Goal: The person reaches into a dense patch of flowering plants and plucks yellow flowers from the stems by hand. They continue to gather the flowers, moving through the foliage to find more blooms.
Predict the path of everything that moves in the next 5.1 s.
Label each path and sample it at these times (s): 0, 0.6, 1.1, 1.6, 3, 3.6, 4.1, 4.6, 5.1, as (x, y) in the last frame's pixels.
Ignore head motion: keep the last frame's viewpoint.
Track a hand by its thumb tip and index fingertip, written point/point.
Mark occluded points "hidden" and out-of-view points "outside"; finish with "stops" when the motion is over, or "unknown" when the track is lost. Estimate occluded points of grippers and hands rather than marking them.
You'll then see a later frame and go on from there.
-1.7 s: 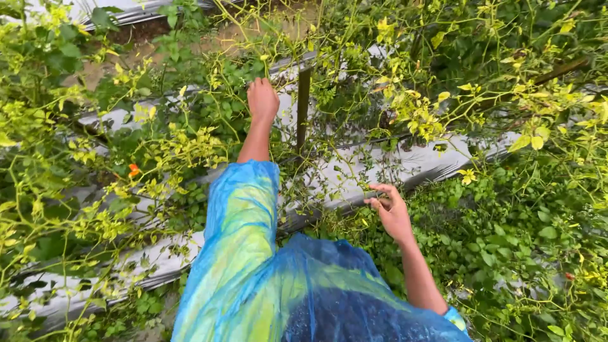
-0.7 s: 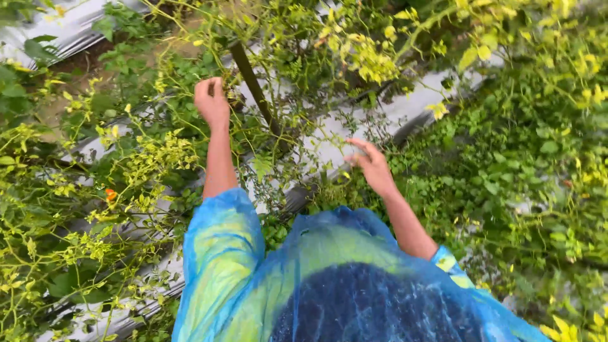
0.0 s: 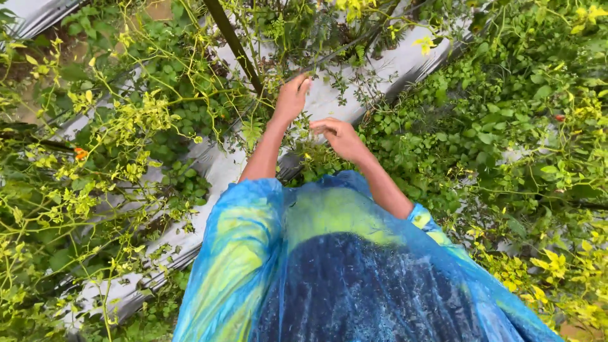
left hand: (309, 79)/(311, 78) (299, 114)/(302, 122) (295, 118)/(299, 129) (298, 121)/(302, 128) (349, 119)/(357, 113) (370, 110)/(368, 111) (368, 116)/(367, 119) (369, 120)/(368, 125) (366, 121)/(367, 121)
right hand: (328, 132)/(310, 126) (331, 8)/(326, 3) unknown

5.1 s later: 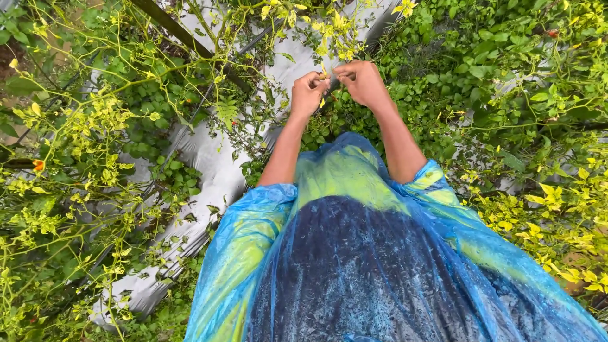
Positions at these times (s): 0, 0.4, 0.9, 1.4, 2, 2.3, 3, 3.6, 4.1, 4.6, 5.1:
bunch of small yellow buds with stems: (323, 80) (316, 78) (324, 77) (322, 75) (326, 78) (328, 79) (316, 85) (304, 89) (296, 93) (296, 94) (301, 95)
left hand: (328, 79)/(329, 79) (325, 77)/(326, 76) (327, 75)/(327, 73) (329, 75)/(327, 77) (329, 77)/(329, 77) (332, 77)/(330, 81) (323, 82)/(322, 76) (312, 87)/(311, 89) (305, 90)/(305, 90) (308, 90)/(306, 92) (310, 92)/(309, 92)
right hand: (341, 80)/(331, 73) (338, 78)/(335, 71) (333, 83)/(330, 79) (330, 74)/(331, 69) (328, 73)/(337, 82) (328, 75)/(340, 83) (333, 83)/(328, 79) (345, 5)/(339, 1) outside (329, 6)/(317, 2) (340, 9)/(321, 2)

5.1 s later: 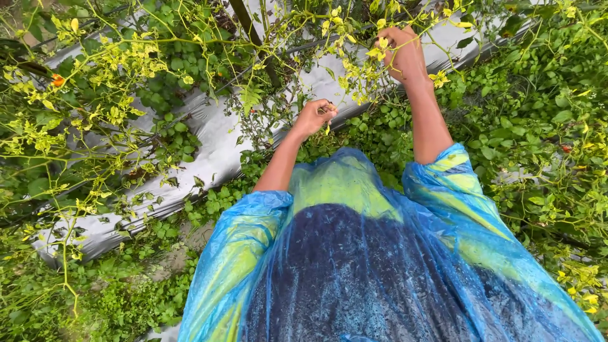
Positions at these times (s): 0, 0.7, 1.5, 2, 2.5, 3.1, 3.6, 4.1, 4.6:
bunch of small yellow buds with stems: (327, 114) (324, 119) (320, 120) (322, 119) (338, 107) (330, 122) (336, 124) (340, 125) (341, 126)
left hand: (336, 114)/(335, 114) (333, 120)/(333, 119) (327, 121)/(327, 120) (329, 116)/(330, 118) (344, 104)/(344, 104) (334, 113)/(335, 114) (338, 118)/(340, 118) (342, 120)/(344, 123) (346, 120)/(347, 120)
right hand: (393, 53)/(378, 41) (389, 50)/(382, 46) (392, 96)/(393, 91) (437, 92)/(436, 86) (458, 49)/(459, 41) (437, 63)/(433, 53) (426, 63)/(418, 55) (455, 39)/(445, 36) (469, 4)/outside

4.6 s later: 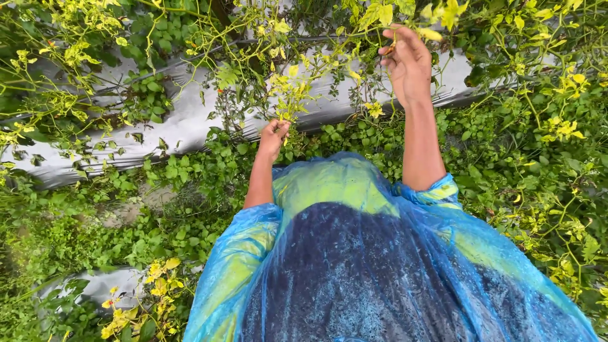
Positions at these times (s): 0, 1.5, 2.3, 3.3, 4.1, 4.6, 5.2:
bunch of small yellow buds with stems: (282, 129) (281, 133) (283, 131) (283, 130) (282, 128) (320, 109) (363, 78)
yellow leafy sprig: (447, 11) (447, 11) (443, 34) (440, 38) (436, 45) (385, 105) (375, 121)
left hand: (288, 125)/(289, 125) (288, 127)/(289, 128) (289, 126)/(288, 129) (288, 125)/(290, 124) (287, 121)/(287, 125) (321, 99)/(322, 94) outside
right hand: (394, 45)/(393, 29) (389, 41)/(391, 39) (406, 54)/(405, 38) (407, 47)/(403, 46) (388, 44)/(389, 39) (359, 83)/(363, 77) (370, 97)/(363, 89)

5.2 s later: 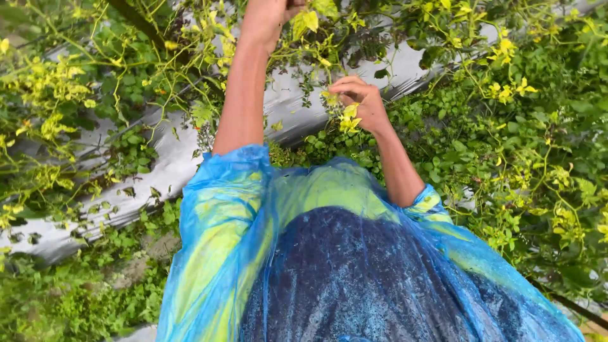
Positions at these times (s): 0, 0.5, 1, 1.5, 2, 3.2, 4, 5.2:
bunch of small yellow buds with stems: (328, 81) (363, 39) (377, 114) (364, 125) (367, 126) (357, 116) (358, 115) (365, 116)
yellow leafy sprig: (349, 118) (336, 145) hidden hidden hidden hidden hidden hidden
left hand: outside (377, 45)/(374, 39) (383, 122)/(382, 120) (369, 131)/(368, 130) (370, 131)/(370, 129) (363, 121)/(364, 114) (366, 118)/(363, 113) (372, 115)/(369, 111)
right hand: (339, 98)/(330, 91) (344, 130)/(324, 122) (405, 133)/(403, 117) (374, 131)/(373, 128) (376, 136)/(372, 134) (379, 126)/(378, 121) (365, 132)/(363, 127) (378, 136)/(383, 133)

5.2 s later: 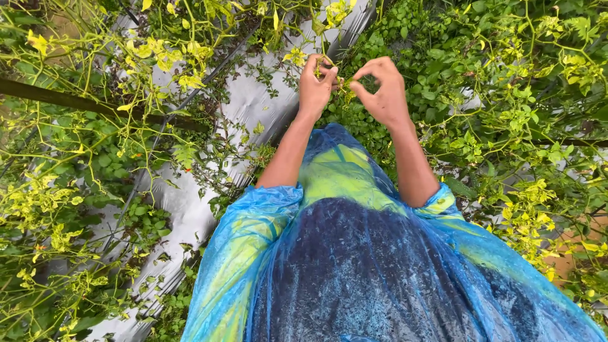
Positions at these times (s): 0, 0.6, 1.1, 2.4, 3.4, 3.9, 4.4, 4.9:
bunch of small yellow buds with stems: (330, 72) (338, 75) (336, 76) (347, 72) (335, 82) (326, 86) (322, 93) (320, 91)
left hand: (336, 67)/(331, 64) (339, 66)/(334, 60) (337, 70)/(331, 60) (351, 70)/(351, 63) (340, 82)/(339, 73) (335, 93)/(335, 86) (332, 96)/(331, 92) (331, 93)/(328, 96)
right hand: (352, 84)/(355, 78) (351, 88)/(353, 83) (352, 87)/(358, 81) (365, 83)/(368, 76) (352, 87)/(350, 86) (347, 86)/(346, 86) (332, 67)/(331, 54) (328, 63)/(323, 48)

